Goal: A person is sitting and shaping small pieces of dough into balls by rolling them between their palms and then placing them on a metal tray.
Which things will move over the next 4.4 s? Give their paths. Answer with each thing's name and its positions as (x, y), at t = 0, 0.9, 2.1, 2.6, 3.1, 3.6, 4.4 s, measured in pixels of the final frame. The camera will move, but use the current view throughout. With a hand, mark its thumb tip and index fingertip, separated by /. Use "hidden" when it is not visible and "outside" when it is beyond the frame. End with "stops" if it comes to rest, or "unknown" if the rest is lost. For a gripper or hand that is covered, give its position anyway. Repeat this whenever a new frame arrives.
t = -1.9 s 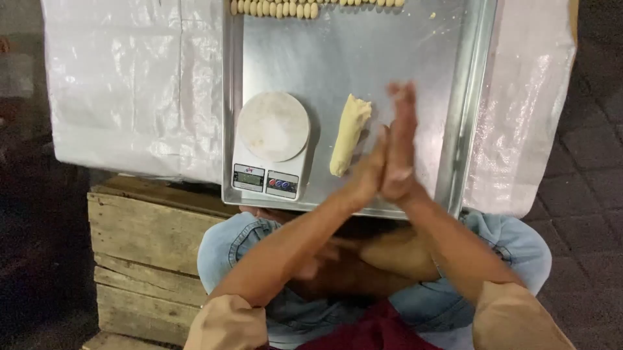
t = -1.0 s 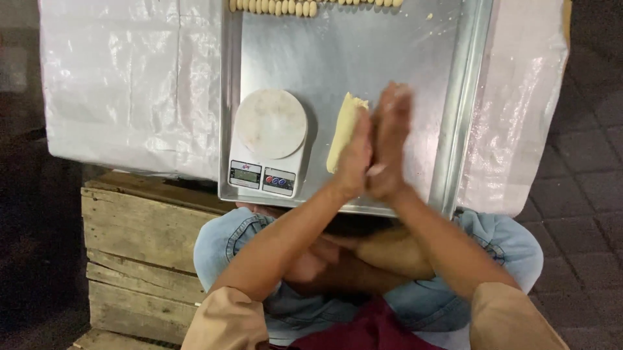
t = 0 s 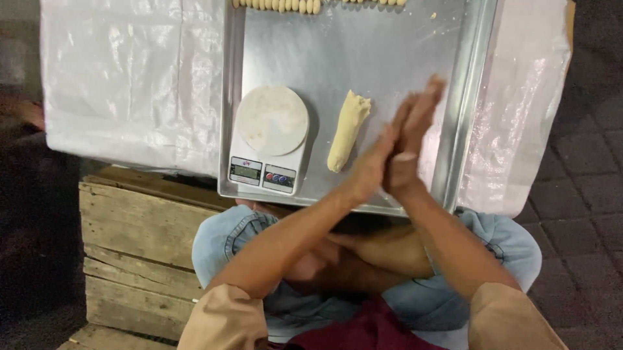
long dough log: (348, 130) (348, 130) (348, 130) (348, 130) (348, 130) (348, 130) (360, 113)
small dough piece: hidden hidden hidden (334, 23) (315, 12) (323, 10) (323, 10)
left hand: (390, 122)/(407, 99) (388, 132)/(408, 112) (354, 93)/(370, 86) (302, 79)/(298, 63) (221, 68)/(222, 49) (198, 264)/(224, 255) (366, 129)/(343, 86)
right hand: (405, 157)/(435, 87) (438, 139)/(443, 74) (372, 116)/(367, 102) (330, 24)/(329, 22) (314, 7)/(315, 16) (373, 72)/(377, 67) (373, 117)/(380, 99)

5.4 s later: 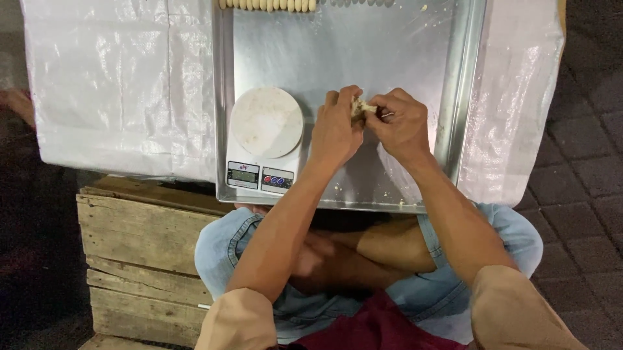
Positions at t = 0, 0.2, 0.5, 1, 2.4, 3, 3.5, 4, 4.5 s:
long dough log: (357, 109) (357, 108) (358, 107) (353, 102) (345, 126) stops
small dough piece: (371, 109) (373, 106) (378, 103) (380, 96) (351, 110) (367, 103) (371, 102) (367, 113) (375, 94)
left hand: (355, 126)/(356, 93) (357, 124)/(355, 92) (355, 120)/(353, 89) (356, 111)/(342, 81) (351, 110)/(349, 103) (361, 102)/(364, 106) (364, 101)/(371, 93) (341, 105)/(347, 98) (363, 100)/(363, 87)
right hand: (366, 112)/(370, 105) (371, 109)/(374, 102) (372, 108)/(376, 100) (374, 100)/(386, 93) (348, 117)/(351, 106) (365, 107)/(369, 98) (374, 103)/(374, 99) (371, 117)/(371, 111) (376, 95)/(381, 89)

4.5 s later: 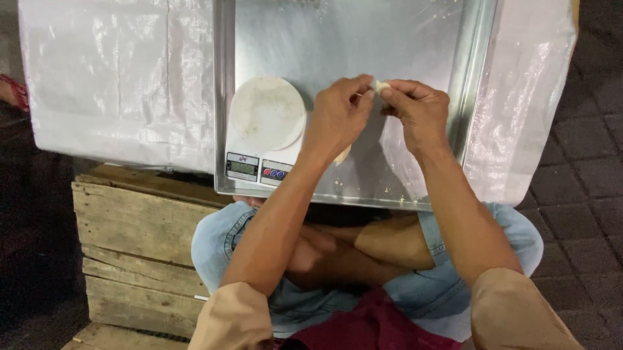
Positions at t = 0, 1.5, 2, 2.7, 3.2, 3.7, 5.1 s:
small dough piece: (381, 87) hidden hidden hidden hidden hidden (365, 100)
left hand: (368, 93)/(368, 80) (392, 106)/(402, 99) (394, 93)/(396, 83) (393, 120)/(415, 78) (395, 125)/(412, 103) (390, 120)/(407, 103) (340, 72)/(365, 63)
right hand: (381, 88)/(387, 83) (400, 131)/(434, 66) (381, 175)/(395, 95) (443, 152)/(477, 75) (437, 170)/(471, 73) (437, 148)/(446, 76) (361, 107)/(363, 98)

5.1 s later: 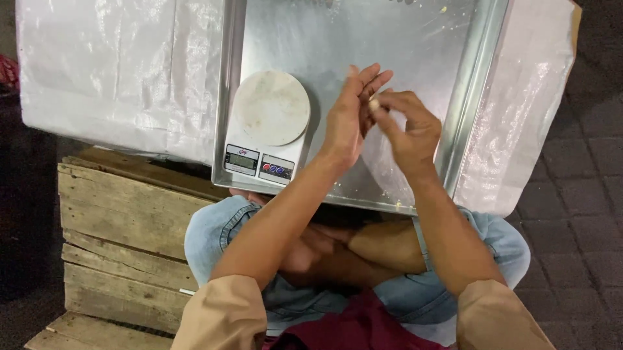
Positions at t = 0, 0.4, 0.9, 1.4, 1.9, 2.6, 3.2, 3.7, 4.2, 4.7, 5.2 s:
long dough log: (357, 121) (357, 121) (357, 121) (357, 121) (357, 121) (357, 121) (371, 101) (379, 101) (374, 99) (370, 108) (365, 118)
small dough piece: (374, 103) (397, 95) (393, 96) (358, 16) outside outside outside hidden hidden hidden hidden
left hand: (354, 73)/(377, 66) (399, 109)/(404, 77) (393, 104)/(398, 75) (286, 35)/(259, 2) (277, 33)/(271, 8) (350, 89)/(338, 64) (371, 116)/(364, 81) (375, 122)/(372, 85) (364, 115)/(364, 83) (393, 106)/(390, 85) (293, 98)/(299, 97)
right hand: (372, 109)/(374, 100) (405, 93)/(403, 87) (398, 94)/(396, 88) (355, 16)/(355, 21) outside (371, 59)/(371, 56) (379, 108)/(386, 95) (380, 109)/(386, 101) (393, 109)/(389, 102) (392, 100)/(399, 89) (396, 93)/(397, 89)

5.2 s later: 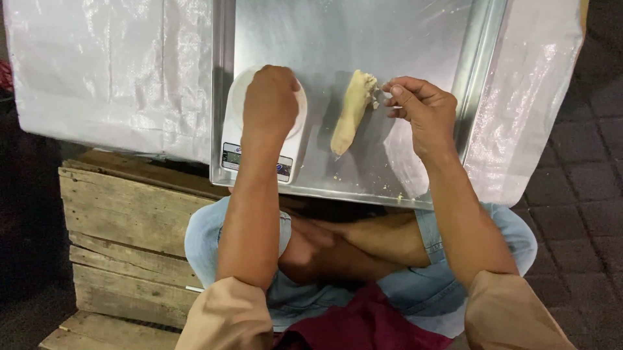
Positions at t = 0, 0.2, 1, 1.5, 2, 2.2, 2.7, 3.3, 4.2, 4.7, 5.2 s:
small dough piece: hidden hidden hidden (382, 95) (383, 90) (386, 89) (391, 94) (407, 104) (405, 90) (397, 85) (400, 86)
left hand: (288, 94)/(293, 93) (280, 97)/(283, 95) (356, 90)/(358, 84) (375, 99)/(379, 91) (379, 92)/(382, 82) (383, 91)/(382, 79) (387, 86)/(392, 92) (405, 108)/(409, 87) (400, 81)/(397, 96) (391, 87)/(389, 84) (361, 82)/(363, 79)
right hand: (392, 86)/(393, 82) (395, 86)/(396, 82) (381, 100)/(382, 99) (379, 98)/(390, 89) (378, 97)/(385, 85) (385, 96)/(391, 86) (385, 98)/(395, 88) (408, 98)/(409, 107) (403, 93)/(403, 91) (395, 88)/(396, 82) (401, 88)/(398, 83)

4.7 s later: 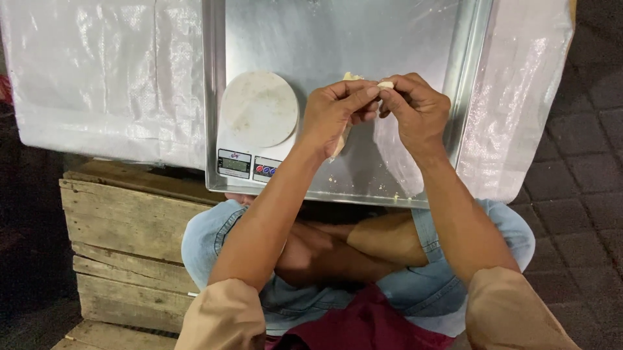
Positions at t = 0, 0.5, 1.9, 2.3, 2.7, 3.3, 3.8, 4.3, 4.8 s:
small dough piece: (385, 86) (388, 86) hidden hidden (388, 86) (399, 109) (391, 95) (384, 97) hidden
left hand: (378, 87)/(377, 85) (350, 84)/(351, 80) (400, 118)/(422, 132) (385, 101)/(385, 73) (389, 91)/(381, 76) (403, 107)/(402, 91) (386, 90)/(385, 91) (376, 84)/(386, 103) (374, 86)/(378, 85)
right hand: (382, 88)/(383, 83) (388, 88)/(386, 83) (417, 113)/(423, 56) (413, 78)/(405, 69) (398, 85)/(398, 78) (402, 98)/(397, 101) (395, 98)/(398, 90) (382, 101)/(389, 88) (390, 97)/(394, 70)

